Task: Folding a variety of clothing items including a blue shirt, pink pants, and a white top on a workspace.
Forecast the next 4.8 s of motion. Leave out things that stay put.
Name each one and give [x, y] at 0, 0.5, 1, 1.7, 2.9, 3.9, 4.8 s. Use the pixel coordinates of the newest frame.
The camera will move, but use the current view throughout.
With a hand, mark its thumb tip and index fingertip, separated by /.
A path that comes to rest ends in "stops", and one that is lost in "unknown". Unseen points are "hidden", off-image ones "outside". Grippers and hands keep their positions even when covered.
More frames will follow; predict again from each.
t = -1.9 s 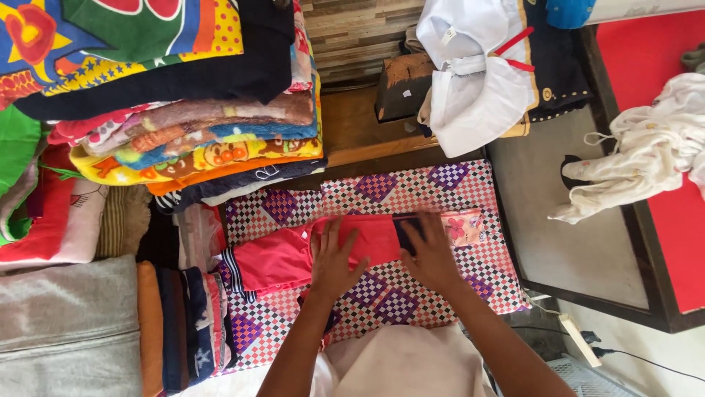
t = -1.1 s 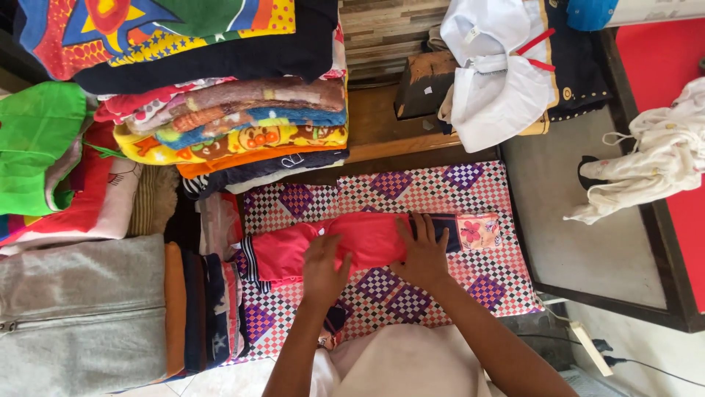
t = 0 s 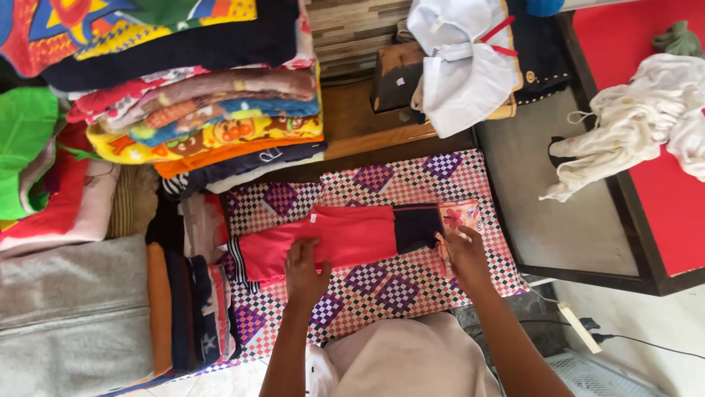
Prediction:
left hand: [325, 261]/[318, 241] [345, 249]/[346, 224] [331, 224]/[333, 219] [342, 237]/[328, 216] [302, 272]/[290, 257] [263, 279]/[259, 270] [321, 271]/[317, 254]
right hand: [447, 233]/[458, 229] [466, 231]/[459, 222] [477, 210]/[470, 204] [457, 223]/[481, 206] [464, 217]/[475, 203] [375, 255]/[373, 248] [414, 235]/[417, 222]

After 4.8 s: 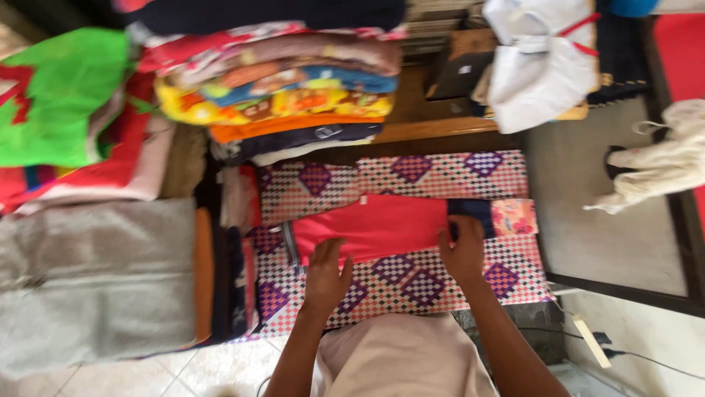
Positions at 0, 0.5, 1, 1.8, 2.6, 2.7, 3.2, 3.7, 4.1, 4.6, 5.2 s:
pink pants with striped waistband: [399, 225] [395, 221] [376, 224] [343, 231] [326, 235] [331, 232] [341, 248] [451, 221] [550, 84] [600, 26] [559, 24]
left hand: [349, 258]/[348, 241] [432, 254]/[428, 232] [384, 231]/[385, 225] [350, 217]/[375, 212] [319, 247]/[309, 223] [318, 250]/[305, 225] [309, 222]/[343, 223] [441, 209]/[432, 201] [523, 72]/[491, 74] [575, 62]/[524, 29] [558, 59]/[563, 27]
right hand: [445, 232]/[450, 220] [510, 222]/[524, 220] [420, 250]/[414, 227] [393, 232]/[397, 214] [340, 230]/[347, 202] [352, 227]/[366, 200] [351, 275]/[349, 272] [491, 243]/[491, 225] [590, 126]/[614, 86] [642, 35]/[639, 24] [549, 58]/[579, 24]

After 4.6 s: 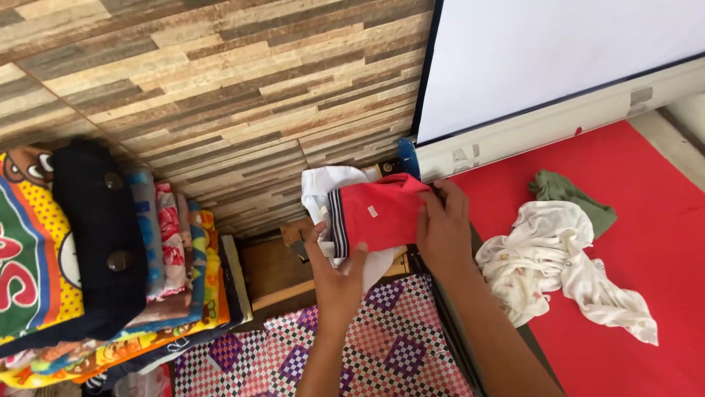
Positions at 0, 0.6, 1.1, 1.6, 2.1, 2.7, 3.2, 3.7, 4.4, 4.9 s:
pink pants with striped waistband: [378, 214] [376, 195] [378, 189] [385, 210] stops
white patterned baby top: [551, 262] [551, 262] [551, 262] [528, 248] [429, 318] [344, 370] [352, 393] [350, 393] [357, 384] [348, 381]
left hand: [368, 245]/[327, 223] [382, 223]/[381, 196] [383, 215]/[368, 200] [515, 295]/[497, 248] [425, 380]/[425, 361] outside outside outside outside outside
right hand: [426, 204]/[421, 196] [389, 213]/[403, 183] [394, 207]/[403, 175] [526, 288]/[558, 253] [447, 375]/[461, 369] [374, 364]/[360, 353] outside/[378, 371] outside outside outside

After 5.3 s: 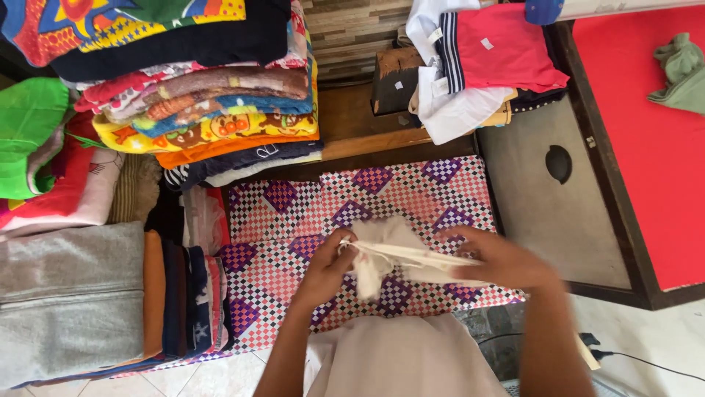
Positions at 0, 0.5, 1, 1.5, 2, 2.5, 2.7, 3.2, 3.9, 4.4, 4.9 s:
white patterned baby top: [391, 254] [385, 241] [381, 246] [388, 255] [371, 245] [377, 202] [370, 222] [368, 230] [371, 227] [377, 234] [371, 236]
left hand: [353, 248]/[359, 243] [335, 228]/[322, 216] [321, 228]/[323, 228] [332, 259]/[324, 239] [310, 209]/[314, 214] [306, 249]/[316, 236] [299, 278]/[313, 268] [312, 249]/[313, 246] [324, 229]/[321, 222] [342, 243]/[331, 233] [321, 203]/[320, 209]
right hand: [454, 268]/[440, 233] [430, 223]/[448, 209] [433, 233]/[439, 230] [460, 240]/[461, 222] [450, 220]/[444, 218] [481, 234]/[471, 231] [455, 274]/[450, 261] [422, 236]/[428, 221] [387, 182]/[384, 177] [432, 204]/[437, 202] [403, 204]/[405, 204]

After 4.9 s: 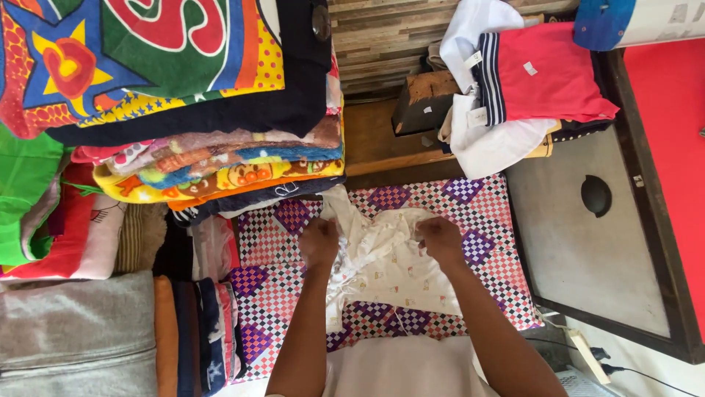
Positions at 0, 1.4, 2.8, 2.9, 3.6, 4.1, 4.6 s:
left hand: [333, 223]/[331, 228] [311, 236]/[285, 212] [351, 276]/[343, 259] [351, 285]/[343, 262] [351, 295]/[351, 285] [357, 305]/[358, 294] [363, 303]/[363, 293]
right hand: [420, 227]/[421, 226] [436, 204]/[433, 205] [411, 255]/[424, 228] [407, 271]/[416, 246] [382, 292]/[370, 286] [372, 291]/[366, 289] [373, 294]/[370, 292]

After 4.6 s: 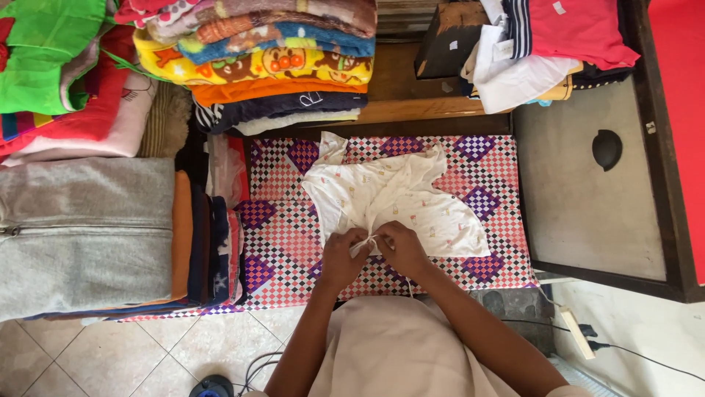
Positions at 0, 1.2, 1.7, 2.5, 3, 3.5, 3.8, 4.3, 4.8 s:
left hand: [367, 245]/[368, 236] [366, 240]/[365, 237] [361, 245]/[372, 235] [366, 265]/[359, 270] [352, 244]/[346, 242] [344, 257]/[341, 243] [352, 223]/[335, 219] [341, 192]/[342, 188] [355, 238]/[365, 232]
right hand: [377, 237]/[374, 236] [400, 236]/[407, 217] [435, 212]/[442, 203] [407, 181]/[408, 193] [414, 207]/[416, 192] [441, 232]/[444, 225] [429, 194]/[438, 182] [424, 151]/[419, 142] [464, 221]/[464, 212]

